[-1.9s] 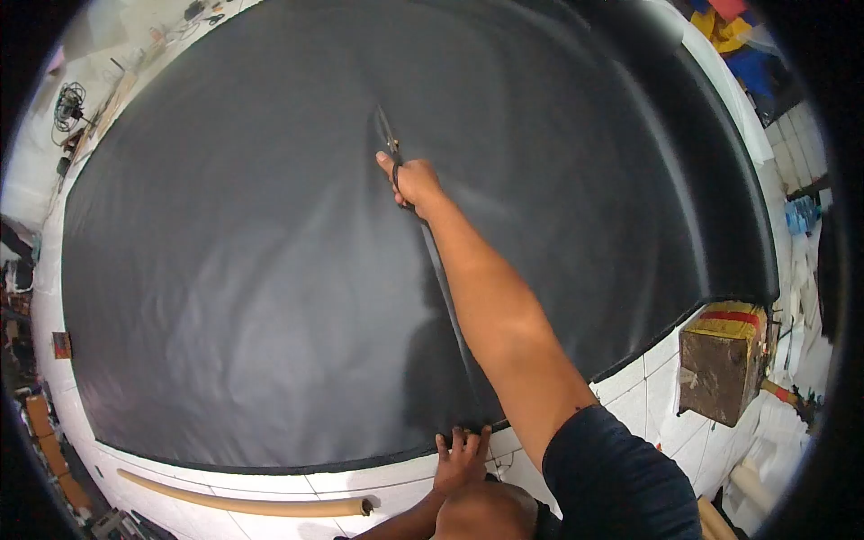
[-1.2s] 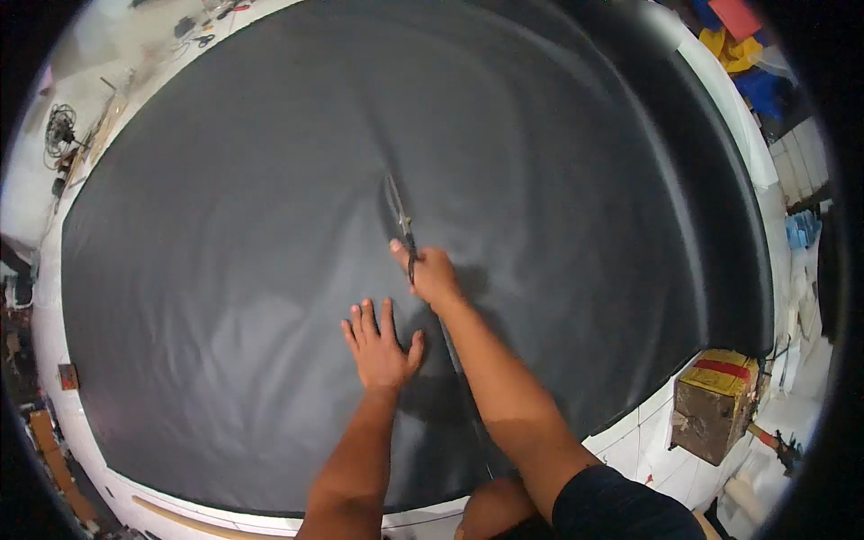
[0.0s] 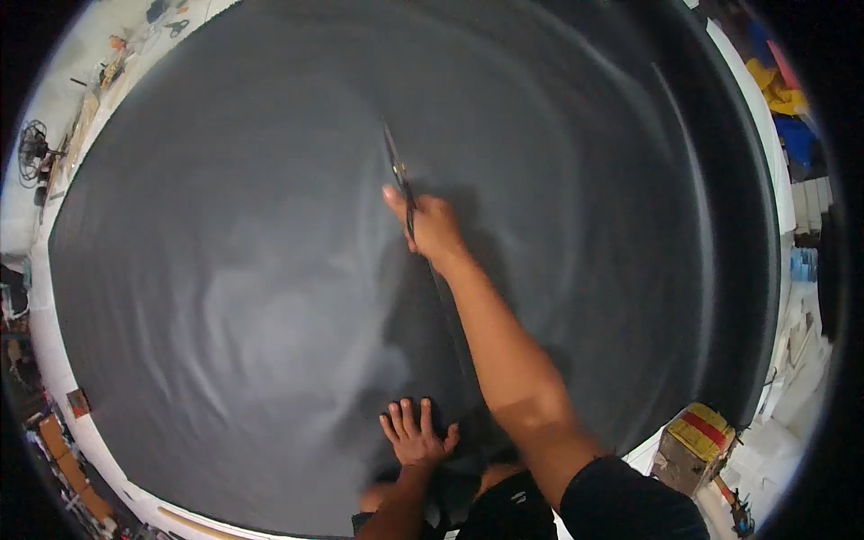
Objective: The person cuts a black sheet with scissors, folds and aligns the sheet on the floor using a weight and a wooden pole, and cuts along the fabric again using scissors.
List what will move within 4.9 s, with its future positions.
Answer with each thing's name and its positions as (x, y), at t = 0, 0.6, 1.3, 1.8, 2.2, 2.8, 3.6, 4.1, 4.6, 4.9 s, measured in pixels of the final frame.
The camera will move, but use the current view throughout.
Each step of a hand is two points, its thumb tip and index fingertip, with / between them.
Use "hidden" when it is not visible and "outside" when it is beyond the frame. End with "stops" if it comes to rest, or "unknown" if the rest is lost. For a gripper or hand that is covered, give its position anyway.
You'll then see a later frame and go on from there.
black-handled scissors: (401, 173) (292, 1) outside outside outside outside (577, 253) (760, 461) outside outside
left hand: (453, 423)/(425, 400) (336, 166)/(303, 148) (334, 153)/(303, 134) (339, 158)/(307, 143) (339, 160)/(306, 144) (344, 163)/(313, 146) (343, 156)/(305, 136) (342, 417)/(317, 384) unknown
right hand: (387, 191)/(405, 229) (368, 149)/(389, 180) (338, 53)/(357, 80) (329, 12)/(344, 31) outside/(339, 20) outside (553, 313)/(579, 303) (565, 339)/(599, 325) unknown

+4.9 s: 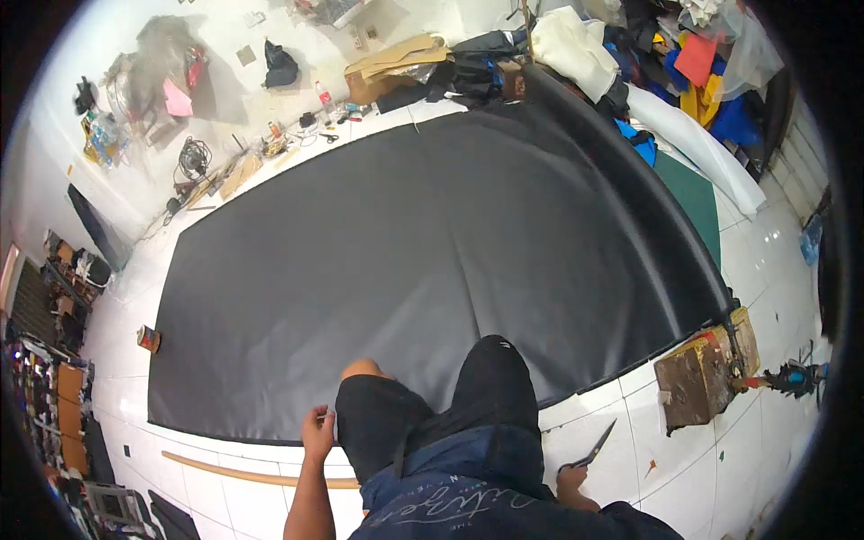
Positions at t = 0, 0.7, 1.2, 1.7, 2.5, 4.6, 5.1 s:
black-handled scissors: (590, 455) (547, 379) (547, 379) hidden hidden hidden hidden
large black leather sheet: (533, 256) (546, 272) (551, 190) (546, 120) (483, 92) hidden (112, 261)
left hand: (330, 415)/(325, 411) (397, 431)/(392, 411) (408, 512)/(399, 493) (595, 123)/(545, 129) (191, 481)/(204, 491) unknown
right hand: (571, 465)/(583, 464) (515, 389)/(521, 374) (635, 269)/(633, 297) (630, 196)/(628, 233) (456, 80)/(487, 95) unknown

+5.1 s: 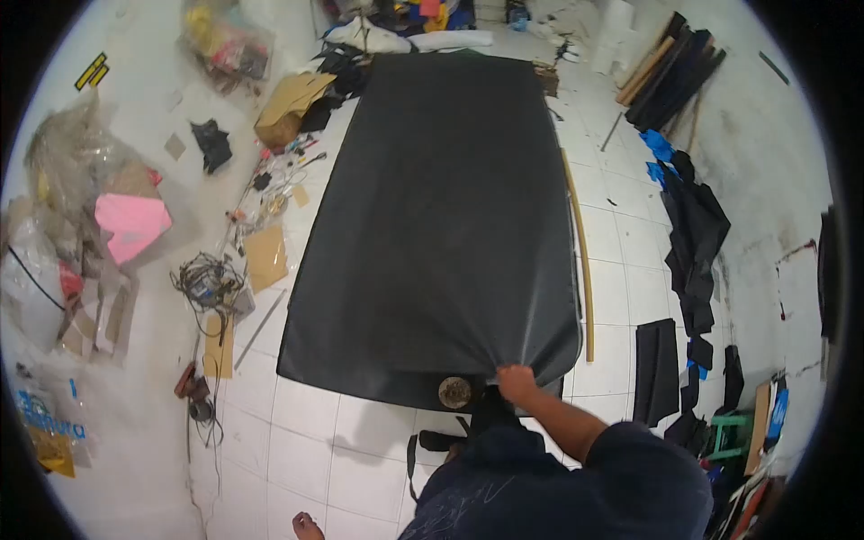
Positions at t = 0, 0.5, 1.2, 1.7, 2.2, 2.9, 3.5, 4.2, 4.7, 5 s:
large black leather sheet: (443, 216) (453, 271) (461, 319) (442, 315) (448, 324) (472, 324) (486, 337) stops
red tin can weight: (455, 393) (455, 393) (455, 393) (453, 390) (452, 408) (447, 439) stops

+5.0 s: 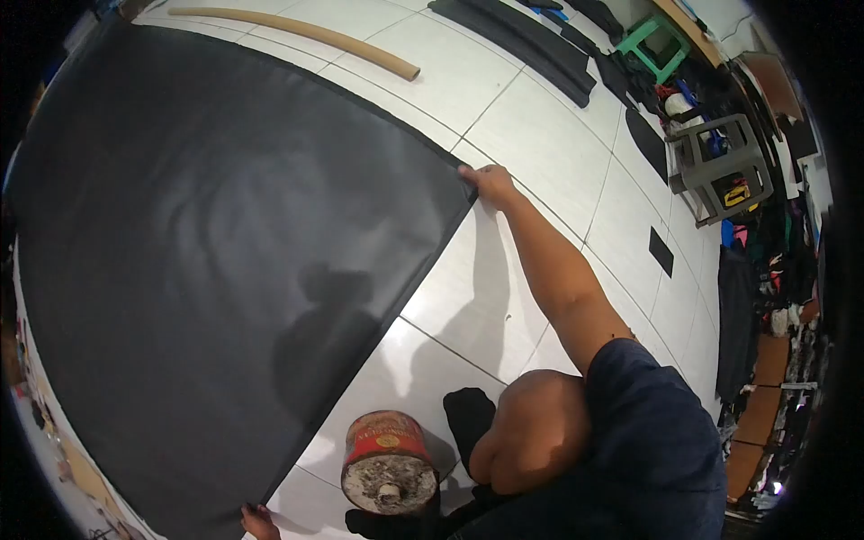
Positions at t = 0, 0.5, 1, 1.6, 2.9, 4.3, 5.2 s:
large black leather sheet: (216, 243) (222, 252) (219, 246) (218, 248) (160, 390) (205, 369) (189, 295)
left hand: (239, 501)/(245, 500) (243, 503)/(248, 503) (243, 502)/(249, 503) (243, 503)/(248, 504) outside (263, 506)/(247, 498) (262, 502)/(225, 485)
right hand: (461, 180)/(475, 181) (471, 180)/(481, 185) (474, 180)/(481, 180) (474, 181)/(484, 178) (389, 371)/(365, 328) (374, 347)/(358, 336) (390, 516)/(362, 498)

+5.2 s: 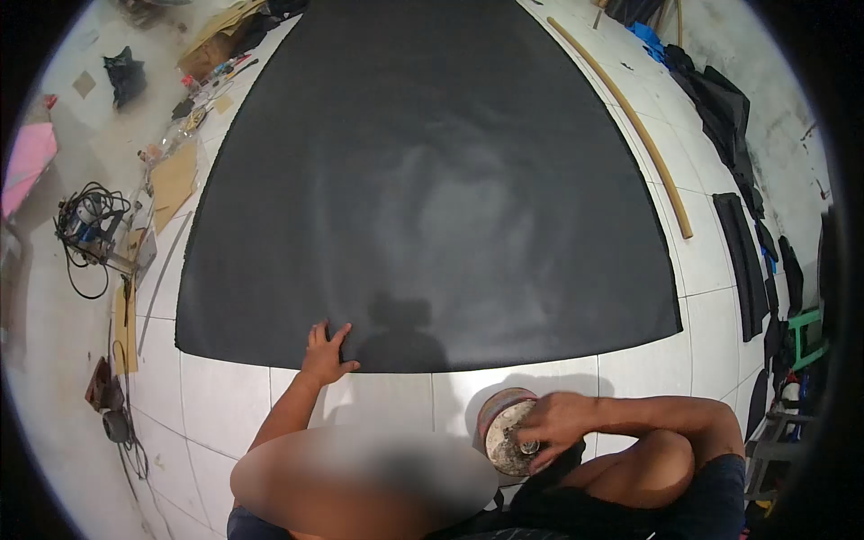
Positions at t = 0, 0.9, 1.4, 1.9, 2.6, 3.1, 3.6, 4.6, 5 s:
red tin can weight: (513, 431) (533, 327) (526, 319) stops
left hand: (356, 367)/(346, 325) (351, 371)/(344, 314) (723, 354)/(719, 349) unknown
right hand: (528, 454)/(523, 425) (540, 328)/(556, 320) (623, 353)/(621, 339) unknown

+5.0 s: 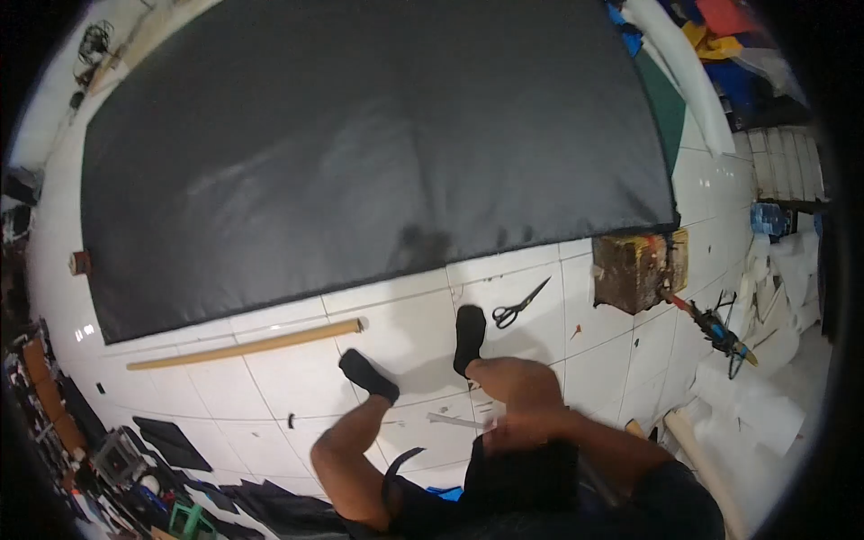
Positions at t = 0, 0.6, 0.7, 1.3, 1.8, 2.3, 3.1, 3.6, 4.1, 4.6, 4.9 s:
large black leather sheet: (365, 142) (411, 191) (420, 186) (412, 237) (375, 250) (347, 259) (279, 265) (236, 290) stops
long tan pole: (246, 348) (246, 348) (246, 348) (246, 348) (246, 348) (246, 348) (246, 348) (246, 348) (244, 361) (216, 258) (226, 242)
left hand: (380, 482)/(381, 460) (327, 362)/(320, 341) (327, 348)/(320, 326) (276, 301)/(267, 295) (288, 298)/(266, 294) (290, 299)/(266, 297) (256, 300)/(259, 302) (257, 316)/(258, 314) (258, 345)/(259, 356) (269, 289)/(247, 289) (272, 293)/(251, 293)
right hand: (496, 438)/(499, 425) (586, 223)/(579, 231) (576, 221)/(572, 228) (583, 223)/(571, 222) (511, 241)/(514, 249) (514, 241)/(518, 249) (430, 287)/(425, 267) (434, 284)/(436, 271) (333, 348)/(316, 328) (348, 272)/(345, 249) (360, 257)/(356, 235)

